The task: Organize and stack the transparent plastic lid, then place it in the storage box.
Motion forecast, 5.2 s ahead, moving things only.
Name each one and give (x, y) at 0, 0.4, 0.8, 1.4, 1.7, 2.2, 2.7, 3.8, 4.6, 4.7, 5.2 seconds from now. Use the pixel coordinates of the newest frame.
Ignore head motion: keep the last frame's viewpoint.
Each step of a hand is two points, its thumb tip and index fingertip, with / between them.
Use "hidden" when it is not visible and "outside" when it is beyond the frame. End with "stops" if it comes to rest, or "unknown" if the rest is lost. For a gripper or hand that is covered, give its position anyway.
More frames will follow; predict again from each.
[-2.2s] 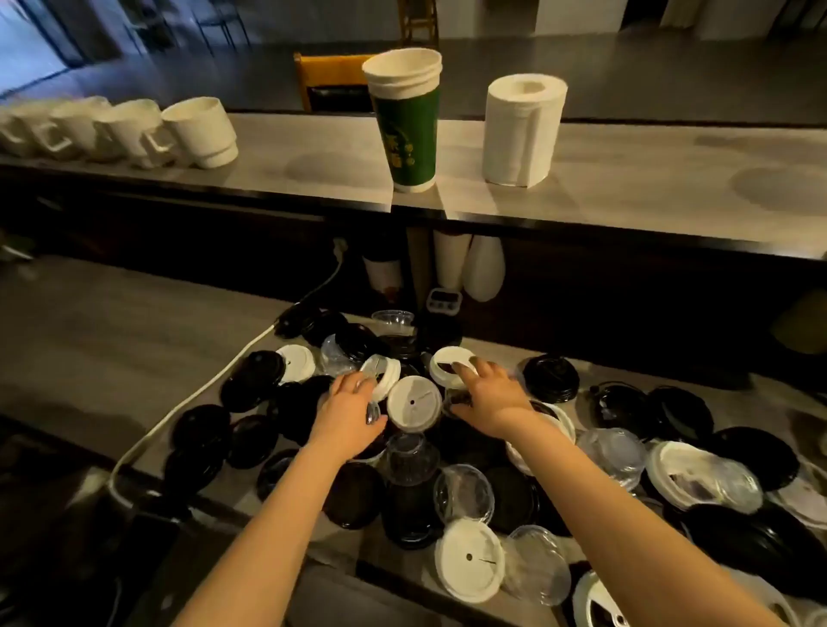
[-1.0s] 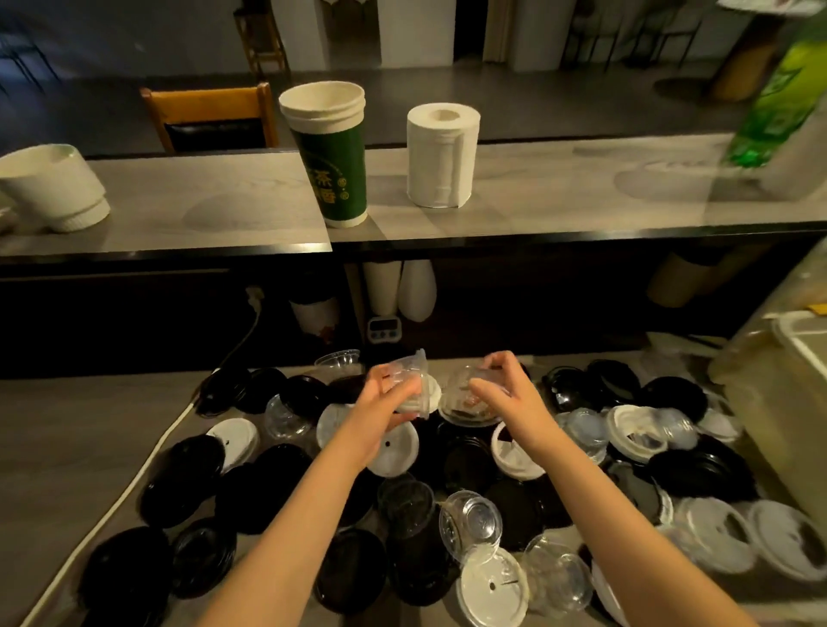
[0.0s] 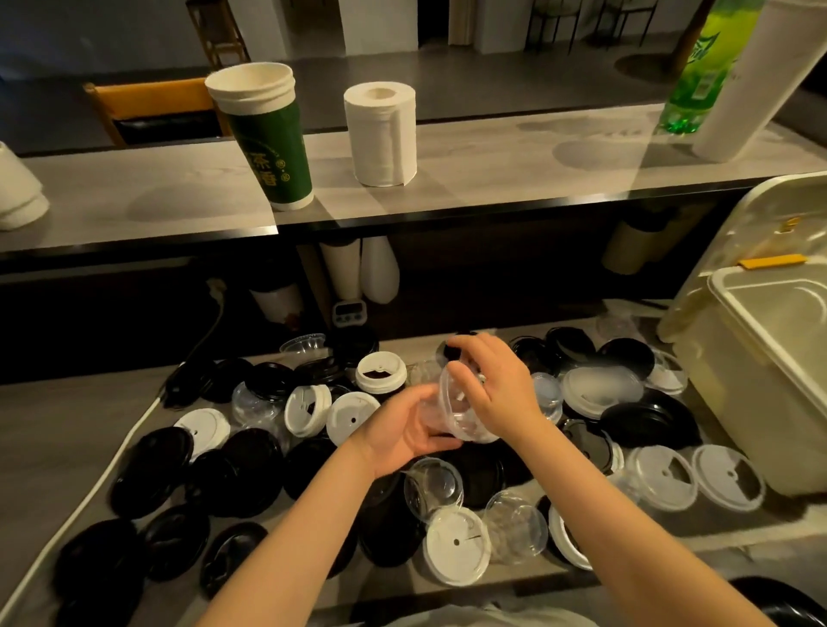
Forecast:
clear plastic dome lid: (442, 405) (366, 423) (360, 424) (406, 391) (407, 382) (438, 411) (448, 427) (477, 429) (563, 452) (566, 449) (573, 422)
clear plastic dome lid: (433, 489) (433, 489) (436, 442) (436, 380) (412, 378) hidden hidden hidden hidden hidden hidden
clear plastic dome lid: (514, 526) (514, 526) (514, 526) (514, 526) (514, 526) (514, 526) (515, 504) (482, 427) hidden hidden hidden
clear plastic dome lid: hidden (623, 499) (623, 499) (623, 499) (623, 499) (623, 499) (623, 499) (623, 499) (668, 503) (687, 491) (700, 395)
left hand: (440, 385)/(470, 388) (365, 397)/(371, 395) (360, 405)/(362, 400) (416, 388)/(401, 359) (417, 382)/(405, 355) (450, 397)/(430, 384) (442, 413)/(435, 403) (458, 401)/(467, 412) (536, 434)/(536, 439) (539, 431)/(539, 436) (546, 405)/(542, 403)
right hand: (449, 357)/(448, 345) (436, 497)/(426, 430) (433, 472)/(439, 423) (434, 381)/(450, 371) (429, 371)/(402, 380) (495, 452)/(496, 428) (514, 521)/(512, 471) (484, 448)/(492, 397) (629, 522)/(627, 460) (635, 506)/(637, 446) (623, 401)/(657, 345)

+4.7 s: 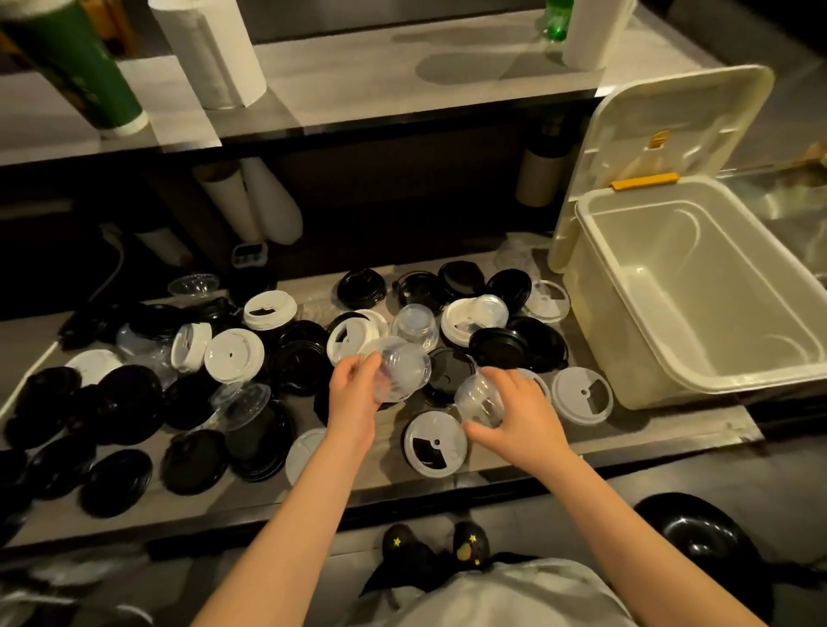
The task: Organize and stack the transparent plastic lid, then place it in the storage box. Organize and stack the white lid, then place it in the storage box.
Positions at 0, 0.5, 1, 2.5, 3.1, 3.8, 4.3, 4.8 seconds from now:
clear plastic dome lid: (397, 370) (400, 344) (379, 342) (625, 267) (601, 279) hidden hidden hidden
clear plastic dome lid: (479, 399) (436, 300) (374, 339) hidden hidden hidden hidden hidden
white cup lid: (581, 396) (581, 396) (581, 396) (581, 396) (581, 396) (581, 396) (581, 396) (561, 374)
left hand: (377, 355)/(376, 359) (377, 328)/(380, 328) (350, 320)/(377, 316) (617, 241)/(597, 208) (617, 243)/(598, 207) (515, 313)/(503, 299) (530, 416)/(518, 375) (534, 418)/(511, 373)
right hand: (461, 419)/(477, 366) (429, 319)/(462, 263) (373, 370)/(394, 297) (619, 276)/(632, 242) (594, 296)/(603, 255) (577, 273)/(574, 257) (574, 421)/(577, 356) (559, 392)/(570, 337)

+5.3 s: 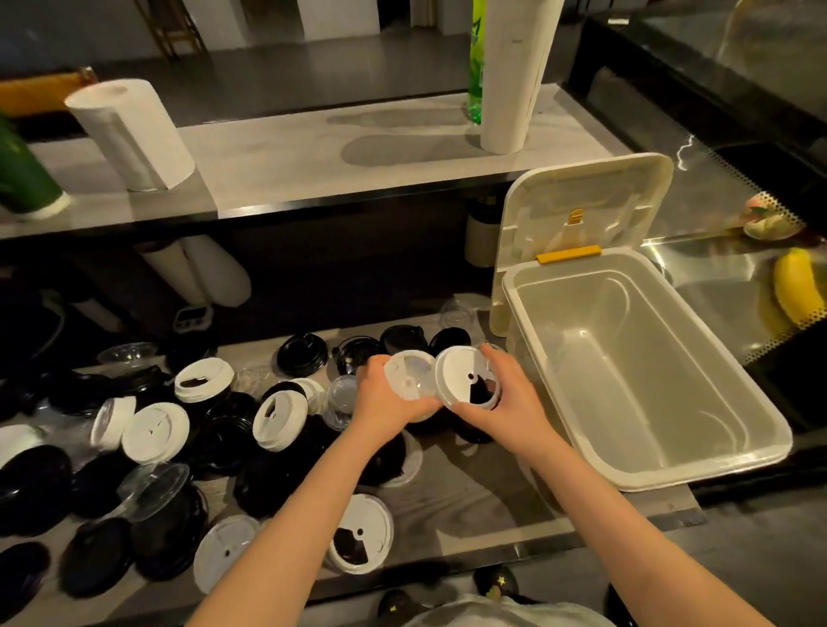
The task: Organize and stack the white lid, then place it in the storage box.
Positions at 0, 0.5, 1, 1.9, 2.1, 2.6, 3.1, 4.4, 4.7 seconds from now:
white cup lid: (412, 379) (420, 376) (373, 367) (262, 354) (303, 331) (482, 302) (496, 291) (590, 304) (593, 387)
white cup lid: (467, 378) (425, 375) (375, 367) (265, 354) (306, 331) (480, 303) (492, 293) (588, 304) (592, 387)
clear plastic dome lid: (342, 399) (342, 399) (343, 392) (345, 376) (381, 340) (576, 294) (546, 336) hidden (562, 339)
left hand: (446, 396)/(407, 366) (408, 352)/(404, 346) (354, 364)/(352, 342) (253, 353)/(242, 341) (290, 330)/(278, 317) (461, 299)/(450, 286) (475, 292)/(461, 279) (548, 295)/(532, 271) (546, 330)/(522, 287)
right hand: (449, 401)/(479, 340) (416, 402)/(430, 335) (392, 367)/(388, 341) (334, 393)/(344, 345) (370, 356)/(386, 308) (560, 310)/(584, 268) (540, 345)/(543, 305) (587, 293)/(585, 282) (587, 378)/(588, 369)

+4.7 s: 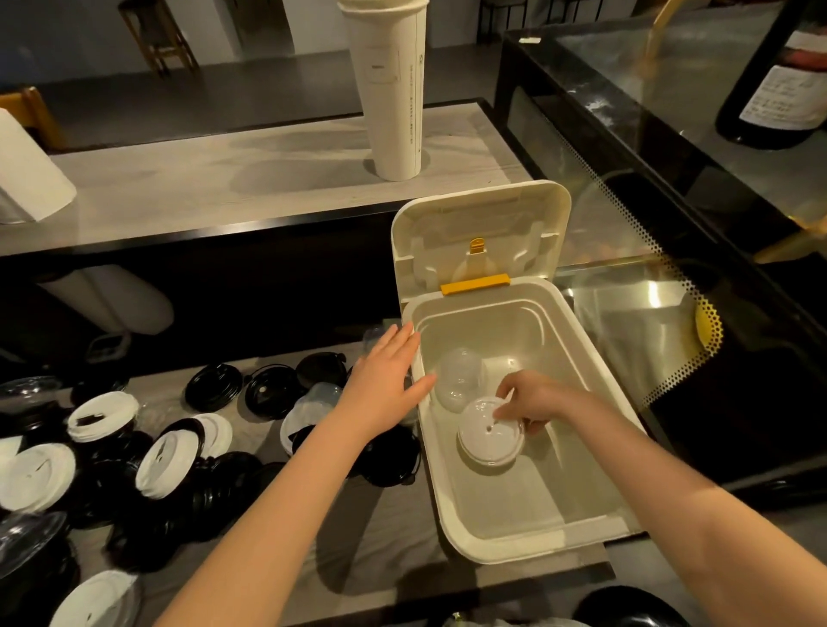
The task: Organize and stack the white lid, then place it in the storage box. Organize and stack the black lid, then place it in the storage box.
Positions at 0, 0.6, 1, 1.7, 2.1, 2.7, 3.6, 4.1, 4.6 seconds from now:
white cup lid: (491, 430) (472, 438) (472, 441) hidden hidden hidden hidden hidden hidden
white cup lid: (491, 430) (472, 438) stops
black cup lid: (324, 451) (324, 451) (324, 451) (324, 451) (308, 405) (163, 397) (175, 435) (208, 424) (199, 423)
black cup lid: (270, 498) (270, 498) (270, 498) (270, 498) (270, 498) (270, 497) (203, 427) hidden hidden
left hand: (434, 371)/(416, 322) (434, 372)/(416, 323) (420, 364)/(405, 322) (297, 417)/(292, 381) (282, 386)/(288, 370) (159, 395)/(157, 392) (153, 412)/(188, 405) (203, 423)/(208, 397) (192, 419)/(201, 394)
right hand: (493, 418)/(498, 407) (477, 425)/(489, 421) (469, 375)/(479, 357) (325, 446)/(336, 415) (316, 395)/(329, 379) (252, 504)/(271, 444) (161, 474)/(182, 384) (289, 449)/(306, 393) (356, 453)/(355, 419)

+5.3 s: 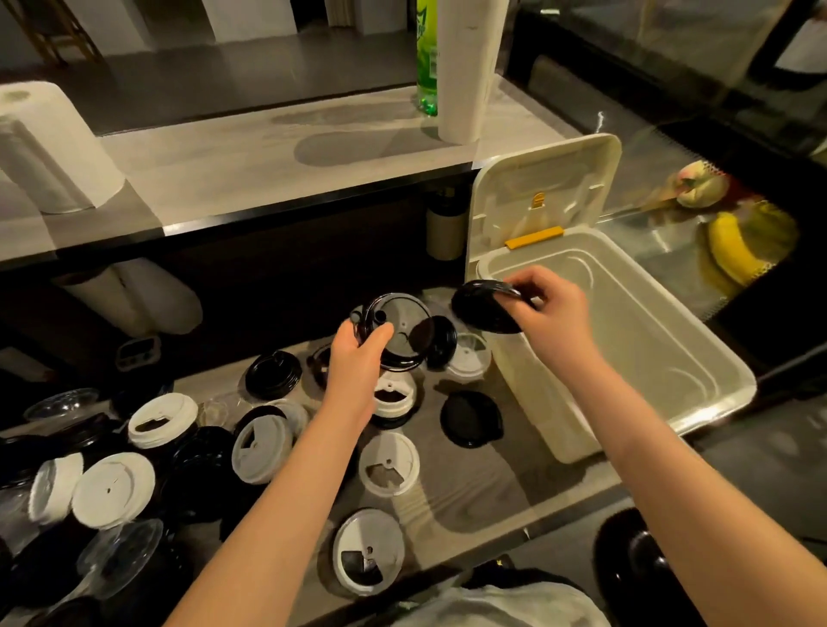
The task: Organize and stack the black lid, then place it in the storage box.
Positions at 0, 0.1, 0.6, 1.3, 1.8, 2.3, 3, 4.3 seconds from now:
black cup lid: (397, 330) (425, 313) (499, 291) (520, 296) (586, 315) (604, 397) stops
black cup lid: (491, 305) (529, 296) (566, 334) (564, 344) stops
black cup lid: (472, 418) (472, 418) (472, 418) (472, 418) (472, 418) (472, 418) (472, 418) (354, 334)
left hand: (389, 324)/(360, 310) (418, 307)/(382, 293) (487, 288)/(481, 271) (507, 292)/(494, 274) (547, 310)/(522, 281) (541, 331)/(512, 292) (438, 342)/(416, 310) (350, 336)/(345, 325)
right hand: (498, 296)/(499, 287) (534, 290)/(536, 281) (579, 327)/(569, 324) (558, 311)/(547, 305) (588, 303)/(579, 283) (599, 374)/(581, 366) (511, 295)/(499, 278) (438, 333)/(457, 310)

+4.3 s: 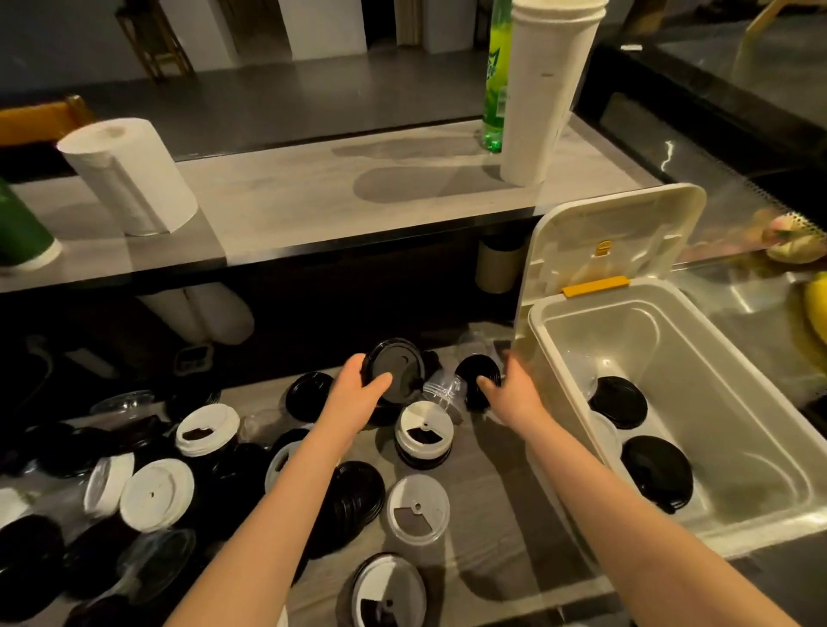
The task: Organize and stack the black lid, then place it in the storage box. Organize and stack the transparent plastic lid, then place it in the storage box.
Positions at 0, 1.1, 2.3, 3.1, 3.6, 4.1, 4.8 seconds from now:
black cup lid: (394, 370) (528, 357) (572, 347) (683, 457) (668, 465) stops
black cup lid: (477, 381) (646, 352) (624, 405) stops
clear plastic dome lid: (443, 392) (443, 392) (443, 392) (443, 392) (443, 392) (443, 392) (418, 402)
left hand: (389, 374)/(386, 362) (519, 358)/(509, 333) (562, 348)/(543, 325) (609, 404)/(572, 348) (605, 400)/(573, 348) (558, 389)/(525, 345) (321, 432)/(308, 411)
right hand: (480, 378)/(502, 353) (656, 349)/(650, 316) (613, 375)/(595, 358) (675, 440)/(657, 418) (663, 430)/(641, 422) (605, 373)/(593, 350) (401, 411)/(435, 385)

